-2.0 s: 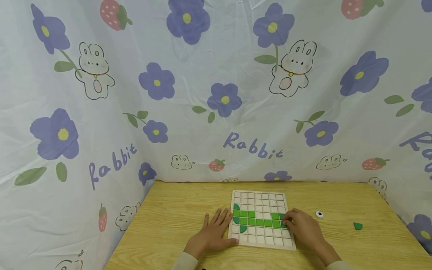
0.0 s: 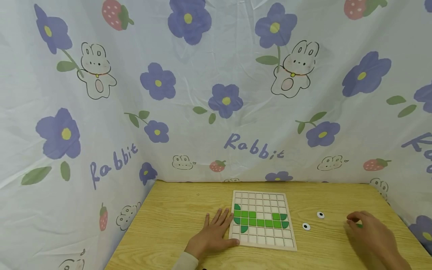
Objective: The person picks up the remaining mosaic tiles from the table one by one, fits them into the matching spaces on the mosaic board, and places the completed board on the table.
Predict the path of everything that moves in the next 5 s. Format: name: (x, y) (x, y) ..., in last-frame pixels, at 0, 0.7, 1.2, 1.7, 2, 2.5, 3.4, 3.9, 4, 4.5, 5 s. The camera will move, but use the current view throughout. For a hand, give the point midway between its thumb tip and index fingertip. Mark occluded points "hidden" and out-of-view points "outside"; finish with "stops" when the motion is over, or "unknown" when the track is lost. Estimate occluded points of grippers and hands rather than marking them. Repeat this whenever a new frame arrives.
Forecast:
dark green quarter-circle tile: (359, 225) (361, 225) (366, 226) (361, 224) (358, 222) (340, 219) (305, 214) (293, 215) (291, 215) (284, 216) (275, 225)
right hand: (337, 219) (344, 226) (347, 229) (353, 223) (347, 221) (330, 218) (298, 212) (286, 212) (284, 211) (275, 213) (268, 221)

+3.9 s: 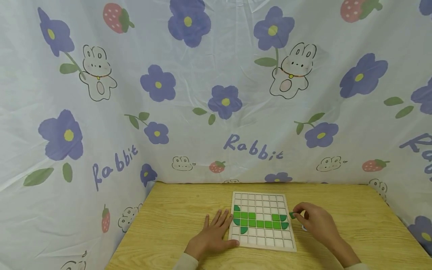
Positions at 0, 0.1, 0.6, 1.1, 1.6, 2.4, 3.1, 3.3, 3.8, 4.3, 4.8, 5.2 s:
dark green quarter-circle tile: (292, 215) (290, 215) (283, 217) (275, 225) (269, 232) stops
right hand: (285, 212) (283, 212) (275, 214) (268, 222) (262, 228) (262, 230) (265, 227) (272, 223) (292, 215) (306, 212) (314, 211) (313, 211)

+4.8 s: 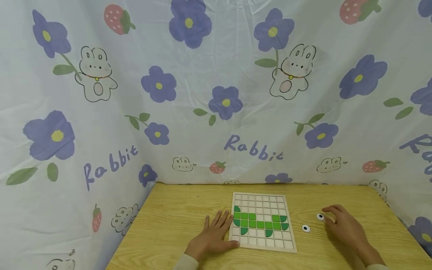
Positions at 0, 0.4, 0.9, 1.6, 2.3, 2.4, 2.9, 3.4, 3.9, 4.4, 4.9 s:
white eye tile with black pupil: (321, 217) (321, 217) (321, 216) (320, 217) (308, 211) (306, 210) (297, 208) (284, 206) (270, 208) (261, 212) (259, 217)
right hand: (314, 212) (313, 212) (311, 214) (308, 215) (298, 211) (296, 210) (287, 208) (274, 205) (261, 208) (253, 212) (251, 217)

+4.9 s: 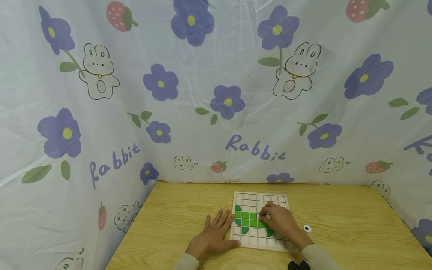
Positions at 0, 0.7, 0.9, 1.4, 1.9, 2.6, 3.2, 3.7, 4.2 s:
white eye tile with black pupil: (307, 228) (307, 228) (307, 228) (307, 228) (307, 228) (307, 228) (307, 228) (306, 225) (298, 218)
right hand: (252, 216) (254, 217) (255, 217) (265, 215) (286, 217) (295, 226) (296, 227) (294, 224) (289, 218)

